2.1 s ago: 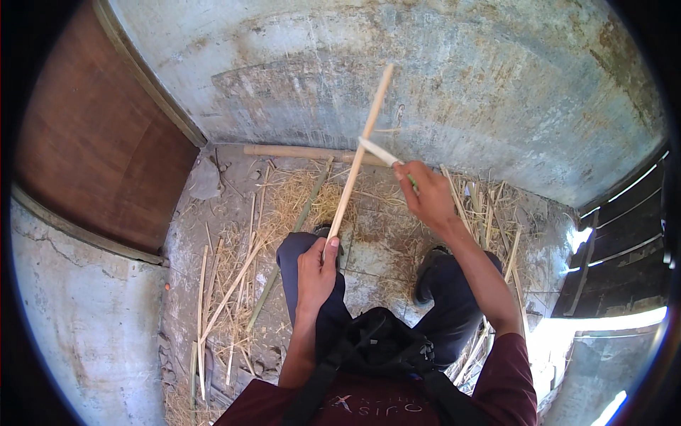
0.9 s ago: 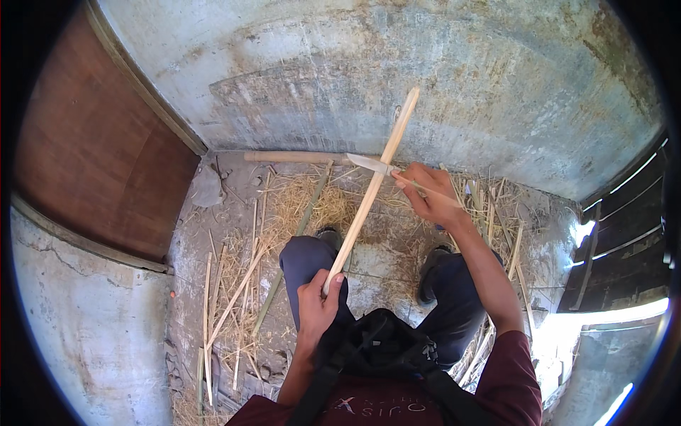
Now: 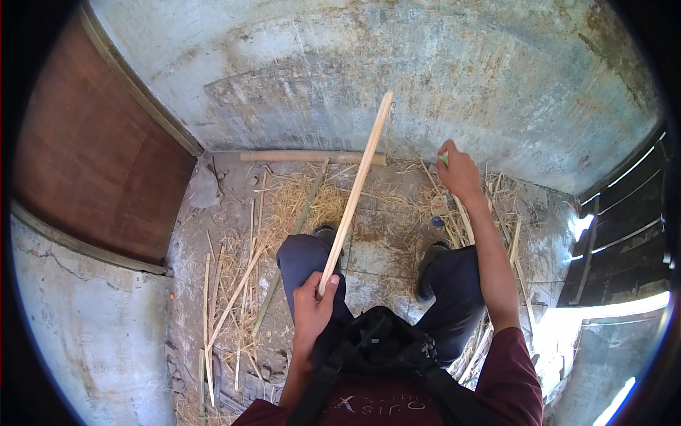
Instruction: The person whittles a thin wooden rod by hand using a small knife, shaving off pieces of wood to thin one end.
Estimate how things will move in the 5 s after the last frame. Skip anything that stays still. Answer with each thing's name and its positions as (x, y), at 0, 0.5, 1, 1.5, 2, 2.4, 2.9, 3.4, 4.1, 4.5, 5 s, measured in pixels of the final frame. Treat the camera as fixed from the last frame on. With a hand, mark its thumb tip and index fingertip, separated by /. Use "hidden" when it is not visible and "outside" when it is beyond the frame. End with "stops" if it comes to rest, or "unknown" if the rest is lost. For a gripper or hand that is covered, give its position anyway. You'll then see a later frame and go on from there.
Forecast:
thin pale wooden rod: (352, 202) (345, 177) (351, 177) (351, 176) (351, 176) (349, 176) (349, 173) stops
small green-handled knife: (443, 158) (390, 159) (344, 216) (336, 234) (330, 246) (330, 245) (331, 242) (332, 244) (330, 245) (332, 241) (333, 239)
left hand: (333, 277)/(330, 289) (330, 250)/(322, 248) (331, 253)/(326, 255) (328, 251)/(328, 255) (329, 252)/(326, 249) (326, 251)/(327, 248) (325, 249)/(327, 250) (328, 252)/(331, 251) (325, 251)/(332, 252) (327, 247)/(333, 259) (327, 246)/(333, 253)
right hand: (438, 160)/(443, 151) (397, 172)/(401, 161) (356, 229)/(352, 219) (346, 247)/(340, 235) (344, 257)/(337, 246) (344, 256)/(337, 246) (343, 255)/(337, 244) (344, 256)/(340, 246) (344, 257)/(339, 248) (345, 254)/(338, 243) (345, 252)/(338, 241)

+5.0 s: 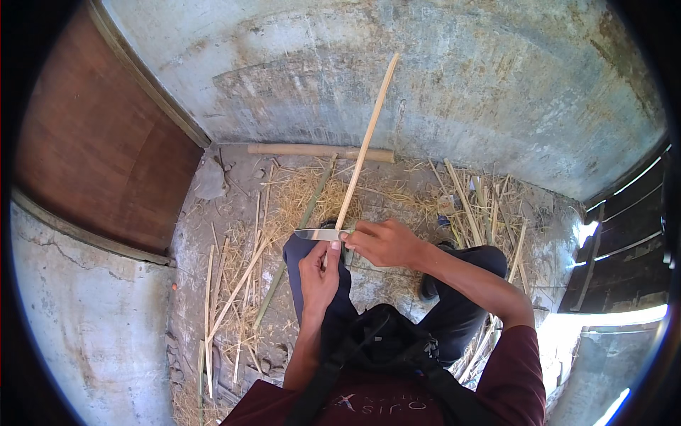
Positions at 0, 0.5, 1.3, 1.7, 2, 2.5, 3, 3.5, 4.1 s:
thin pale wooden rod: (359, 166) (360, 165) (339, 166) (358, 173) (353, 170) (353, 171) (351, 172) (346, 173) (357, 176)
small green-handled knife: (339, 235) (340, 233) (375, 171) (345, 229) (341, 231) (342, 225) (341, 227) (346, 215) (359, 191)
right hand: (351, 249)/(345, 237) (352, 248)/(347, 237) (382, 186)/(382, 180) (357, 241)/(354, 233) (354, 243)/(351, 235) (356, 239)/(352, 230) (354, 240)/(349, 231) (360, 227)/(357, 221) (370, 202)/(370, 197)

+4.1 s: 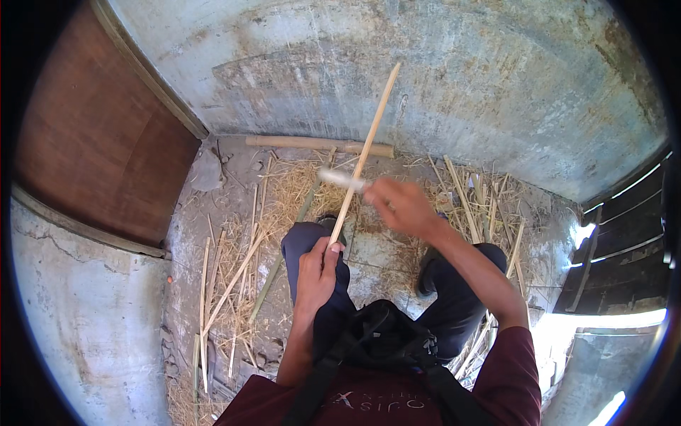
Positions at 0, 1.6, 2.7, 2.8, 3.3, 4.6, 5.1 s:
thin pale wooden rod: (358, 170) (371, 173) (364, 167) (353, 162) (351, 158) stops
small green-handled knife: (360, 185) (390, 156) (378, 174) (361, 192) (338, 229) stops
right hand: (371, 197)/(370, 191) (398, 170)/(400, 166) (390, 184)/(390, 179) (371, 206)/(368, 198) (348, 242)/(346, 233) (355, 239)/(351, 231) (354, 241)/(348, 230)

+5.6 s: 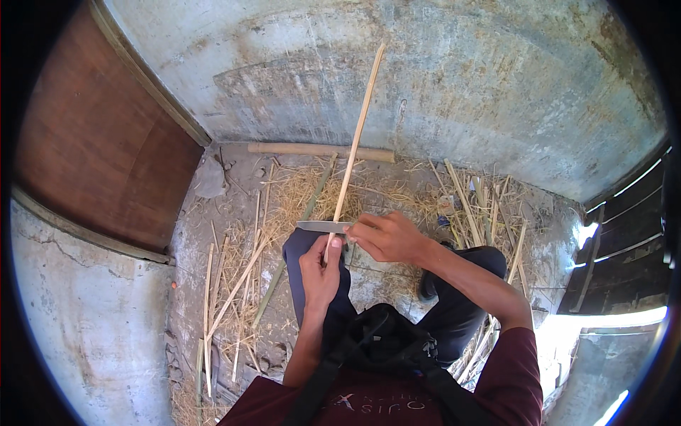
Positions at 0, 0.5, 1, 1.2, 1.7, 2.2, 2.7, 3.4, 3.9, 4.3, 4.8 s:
thin pale wooden rod: (351, 160) (347, 162) (347, 164) (348, 165) (349, 166) (352, 166) (355, 170) (363, 173) stops
small green-handled knife: (342, 227) (340, 226) (346, 212) (342, 230) (352, 204) (352, 204) (357, 194) (377, 162) (371, 176) (374, 172) (380, 168)
right hand: (355, 241)/(351, 233) (353, 239)/(349, 231) (357, 228)/(353, 219) (357, 235)/(353, 227) (359, 224)/(358, 216) (362, 220)/(356, 210) (365, 213)/(363, 205) (382, 182)/(381, 176) (380, 188)/(379, 183) (380, 189)/(381, 185) (387, 182)/(387, 178)

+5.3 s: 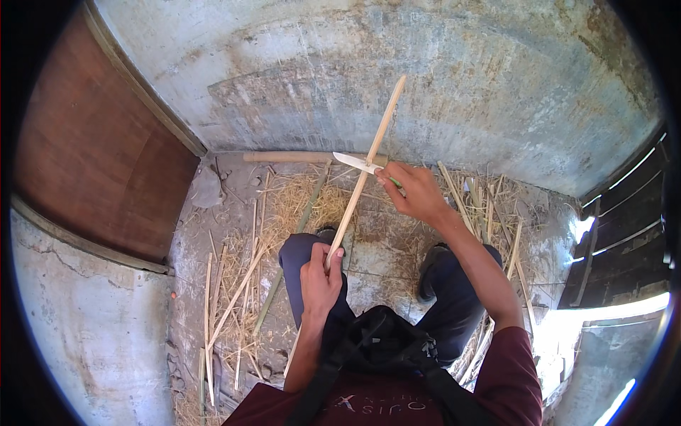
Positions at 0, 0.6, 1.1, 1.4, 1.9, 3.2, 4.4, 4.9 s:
thin pale wooden rod: (361, 182) (360, 183) (360, 195) (356, 194) (354, 204) (360, 217) (349, 182) (360, 180)
small green-handled knife: (373, 169) (371, 180) (382, 162) (364, 191) (375, 169) (406, 142) (422, 133) (371, 183)
left hand: (339, 249)/(332, 256) (336, 253)/(329, 260) (334, 261)/(328, 268) (330, 266)/(324, 272) (327, 271)/(320, 277) (327, 285)/(318, 290) (324, 263)/(323, 263) (336, 254)/(331, 252)
right hand: (382, 181)/(383, 177) (385, 183)/(386, 179) (388, 178)/(388, 173) (378, 192)/(378, 186) (382, 186)/(380, 180) (411, 157)/(413, 154) (426, 146)/(430, 142) (379, 192)/(384, 182)

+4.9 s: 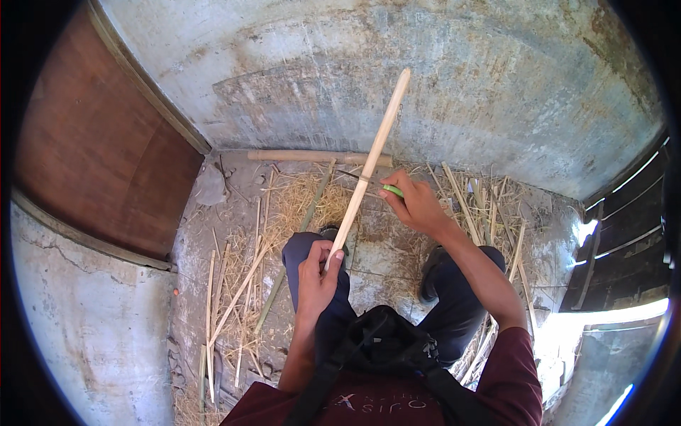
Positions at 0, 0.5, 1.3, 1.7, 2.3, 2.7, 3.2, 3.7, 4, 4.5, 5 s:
thin pale wooden rod: (364, 180) (365, 181) (352, 174) (351, 173) (351, 171) (349, 171) (354, 168) stops
small green-handled knife: (375, 183) (370, 192) (340, 234) stops
right hand: (383, 192)/(388, 181) (377, 204)/(384, 193) (353, 244)/(347, 236) (351, 250)/(344, 242) (351, 251)/(342, 242) (350, 254)/(341, 245) (352, 251)/(343, 241) stops

